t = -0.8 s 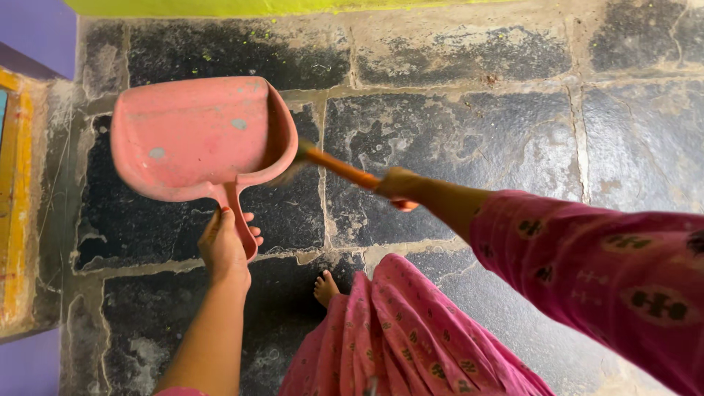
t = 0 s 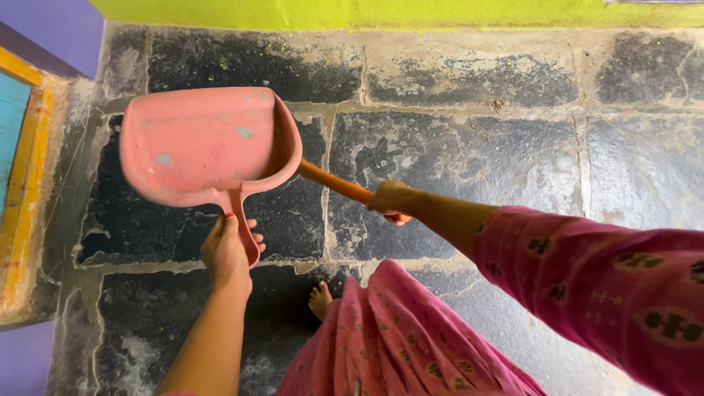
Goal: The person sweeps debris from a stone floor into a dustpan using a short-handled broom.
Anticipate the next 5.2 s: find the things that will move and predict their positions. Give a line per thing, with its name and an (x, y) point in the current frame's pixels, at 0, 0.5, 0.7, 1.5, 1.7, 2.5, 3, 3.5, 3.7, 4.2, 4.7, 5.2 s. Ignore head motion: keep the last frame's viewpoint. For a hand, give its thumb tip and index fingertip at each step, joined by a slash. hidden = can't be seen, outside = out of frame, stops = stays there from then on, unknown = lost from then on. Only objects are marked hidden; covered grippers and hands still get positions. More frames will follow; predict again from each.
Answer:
pink plastic dustpan: (211, 151) (202, 155) (192, 162) (141, 103) (141, 98) (176, 76) (227, 75) (262, 88) (290, 90) (340, 126) (375, 138) (377, 185)
short broom with orange handle: (330, 181) (451, 139) (391, 130) (367, 104) (290, 88) (353, 114) (422, 148) (386, 175) (405, 183) (424, 194) (473, 231) (422, 306)
left hand: (232, 215)/(245, 212) (225, 216)/(237, 214) (219, 215)/(232, 212) (166, 171)/(182, 171) (161, 167)/(178, 165) (188, 147)/(203, 146) (231, 147)/(245, 146) (263, 158)/(277, 158) (285, 161)/(297, 161) (327, 191)/(337, 190) (352, 207)/(361, 207) (361, 251)/(369, 249)
right hand: (374, 204)/(385, 210) (441, 193)/(444, 185) (391, 187)/(397, 197) (369, 155)/(379, 160) (322, 160)/(333, 163) (378, 181)/(388, 185) (455, 192)/(463, 204) (429, 225)/(428, 213) (450, 230)/(447, 226) (445, 264)/(454, 248) (485, 279)/(485, 294) outside/(480, 395)

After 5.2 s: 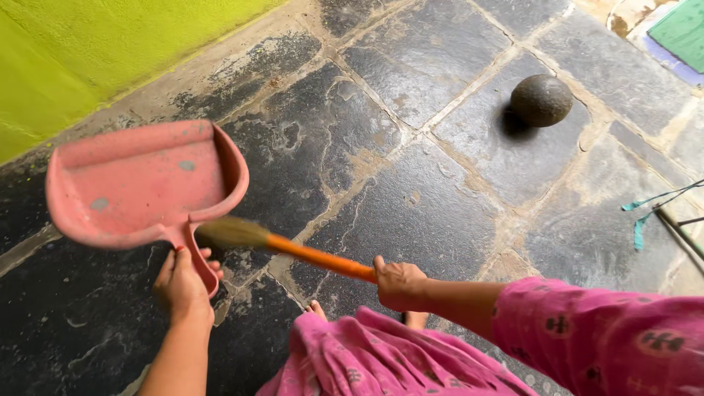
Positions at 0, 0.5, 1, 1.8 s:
pink plastic dustpan: (148, 187) (226, 214) (277, 225) (252, 241)
short broom with orange handle: (297, 251) (451, 204) (414, 313) (396, 188)
left hand: (182, 245)/(196, 240) (260, 278)/(269, 267) (307, 285)/(314, 277) (288, 299)/(298, 291)
right hand: (388, 282)/(384, 273) (498, 237)/(504, 245) (513, 324)/(512, 308) (453, 216)/(463, 219)

